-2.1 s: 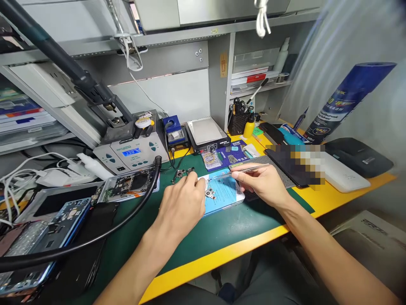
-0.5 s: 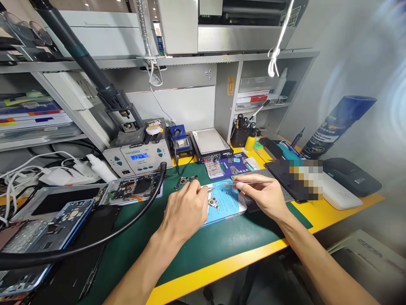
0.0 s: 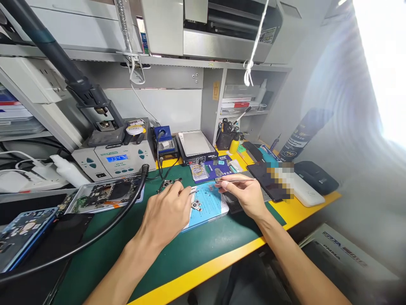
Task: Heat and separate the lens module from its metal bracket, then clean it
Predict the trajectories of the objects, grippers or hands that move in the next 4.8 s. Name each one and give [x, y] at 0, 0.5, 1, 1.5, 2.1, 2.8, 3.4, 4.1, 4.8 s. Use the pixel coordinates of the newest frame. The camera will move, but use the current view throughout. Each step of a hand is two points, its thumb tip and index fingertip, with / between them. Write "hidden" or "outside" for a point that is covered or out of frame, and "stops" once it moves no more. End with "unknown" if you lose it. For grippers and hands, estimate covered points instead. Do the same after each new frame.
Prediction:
straight metal tweezers: [232, 180] [228, 175] [215, 179] [221, 170] [214, 177] [211, 182] [214, 176] [222, 167] [233, 166]
curved-tip metal tweezers: [192, 190] [169, 197] [168, 198] [168, 200] [174, 200] [173, 207] [172, 199] [167, 178] [189, 172]
left hand: [190, 195]/[191, 190] [169, 196]/[173, 198] [169, 214]/[172, 218] [163, 203]/[165, 205] [169, 203]/[174, 202] [162, 213]/[168, 218] [170, 203]/[168, 211] [186, 184]/[178, 196] [212, 174]/[204, 185]
right hand: [222, 183]/[221, 180] [219, 178]/[220, 184] [208, 183]/[213, 190] [214, 171]/[218, 176] [209, 180]/[216, 188] [201, 187]/[219, 199] [205, 179]/[216, 192] [215, 162]/[219, 174] [214, 175]/[211, 180]

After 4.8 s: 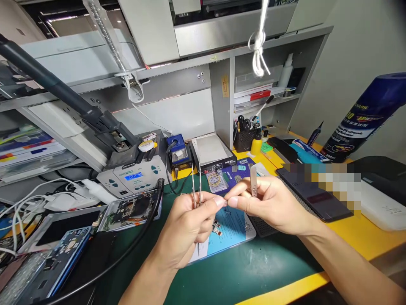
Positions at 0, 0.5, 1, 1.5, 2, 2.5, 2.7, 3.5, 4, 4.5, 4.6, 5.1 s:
straight metal tweezers: [254, 186] [251, 189] [253, 190] [240, 186] [239, 188] [243, 202] [242, 204] [247, 200] [250, 198] stops
tiny dark lens module: [226, 203] [224, 204] [225, 205] [222, 201] [220, 203] [217, 199] [217, 199] [219, 200] [220, 200] [219, 200] [220, 201] [220, 203]
left hand: [225, 199]/[218, 212] [221, 201]/[220, 213] [221, 201]/[221, 214] [219, 202]/[218, 211] [217, 206]/[217, 213] [216, 204]/[215, 211] [214, 204]/[213, 211] [218, 204]/[217, 212] [216, 199]/[216, 206] [215, 196]/[216, 207] [215, 197]/[216, 208] [217, 197]/[207, 216]
right hand: [228, 201]/[226, 205] [227, 203]/[223, 205] [227, 202]/[224, 207] [223, 200]/[238, 211] [220, 199]/[224, 210] [222, 203]/[218, 206] [222, 205]/[218, 201] [221, 203]/[218, 208] stops

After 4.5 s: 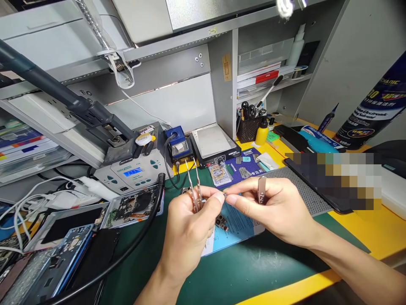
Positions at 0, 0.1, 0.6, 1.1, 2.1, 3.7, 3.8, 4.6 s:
straight metal tweezers: [261, 192] [262, 191] [263, 193] [259, 182] [250, 181] hidden [257, 172] [247, 180]
curved-tip metal tweezers: [196, 194] [196, 194] [196, 194] [198, 194] [202, 194] [200, 195] [203, 198] [202, 194]
left hand: [220, 192]/[221, 203] [220, 192]/[221, 204] [222, 193]/[212, 214] [223, 196]/[223, 208] [226, 201]/[224, 206] [207, 208]/[206, 214] [208, 207]/[198, 216] [208, 196]/[197, 209]
right hand: [228, 199]/[224, 201] [228, 198]/[224, 200] [229, 201]/[225, 202] [232, 195]/[231, 204] [232, 203]/[247, 209] unknown

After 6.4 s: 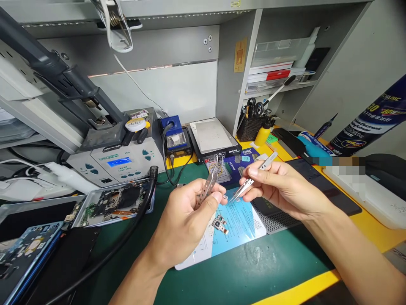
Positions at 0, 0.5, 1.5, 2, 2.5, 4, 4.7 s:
straight metal tweezers: [254, 176] [260, 173] [256, 175] [257, 174] [256, 174] [262, 178] [253, 163]
curved-tip metal tweezers: [209, 184] [209, 193] [210, 192] [207, 190] [208, 190] [205, 189] [200, 181]
tiny dark lens module: [225, 197] [227, 195] [228, 197] [224, 196] [224, 195] [218, 191] hidden
left hand: [223, 192]/[224, 196] [226, 195]/[226, 201] [228, 196]/[223, 208] [222, 194]/[215, 211] [221, 195]/[216, 212] [215, 190]/[213, 205] [216, 185]/[214, 197]
right hand: [248, 170]/[248, 176] [253, 169]/[249, 171] [250, 168]/[248, 171] [249, 170]/[246, 171] [249, 171]/[247, 174] [244, 179]/[241, 180] [243, 169]/[239, 183]

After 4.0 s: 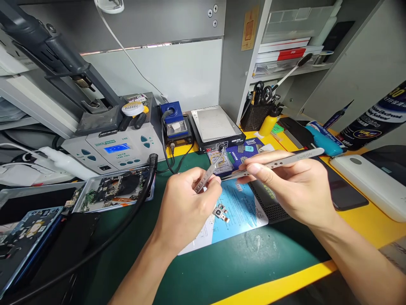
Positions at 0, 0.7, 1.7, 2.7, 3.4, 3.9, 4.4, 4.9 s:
straight metal tweezers: [270, 165] [261, 150] [254, 177] [247, 167] [248, 168] [245, 170] [254, 176] [273, 181]
curved-tip metal tweezers: [206, 177] [201, 168] [205, 183] [200, 182] [193, 172] [186, 172] [189, 173] [180, 162]
left hand: [217, 178]/[215, 193] [219, 172]/[216, 185] [232, 204]/[220, 212] [224, 199]/[215, 210] [214, 187]/[210, 196] [214, 184]/[207, 193] [219, 186]/[207, 195] [200, 165]/[195, 179]
right hand: [249, 166]/[246, 167] [249, 156]/[243, 171] [231, 210]/[249, 213] [223, 192]/[238, 196] [218, 192]/[231, 199] [217, 195]/[226, 201] [215, 186]/[218, 187] [252, 170]/[262, 183]

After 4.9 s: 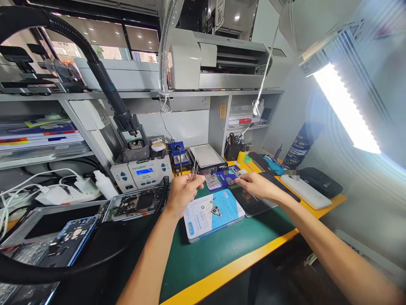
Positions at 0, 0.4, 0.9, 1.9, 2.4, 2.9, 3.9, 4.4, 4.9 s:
straight metal tweezers: [244, 186] [241, 190] [246, 197] [246, 197] hidden hidden hidden hidden hidden
curved-tip metal tweezers: [192, 175] [193, 181] [196, 187] [249, 192] hidden hidden hidden hidden hidden
left hand: [203, 176]/[201, 184] [199, 185]/[199, 189] [209, 182]/[208, 193] [208, 194]/[205, 196] [222, 180]/[217, 183] [226, 177]/[221, 178] [213, 199]/[211, 202] [220, 173]/[219, 175] [222, 192]/[216, 196]
right hand: [232, 181]/[239, 189] [234, 192]/[234, 188] [200, 224]/[207, 237] [257, 199]/[267, 203] [210, 165]/[203, 167] [215, 168]/[208, 169] unknown

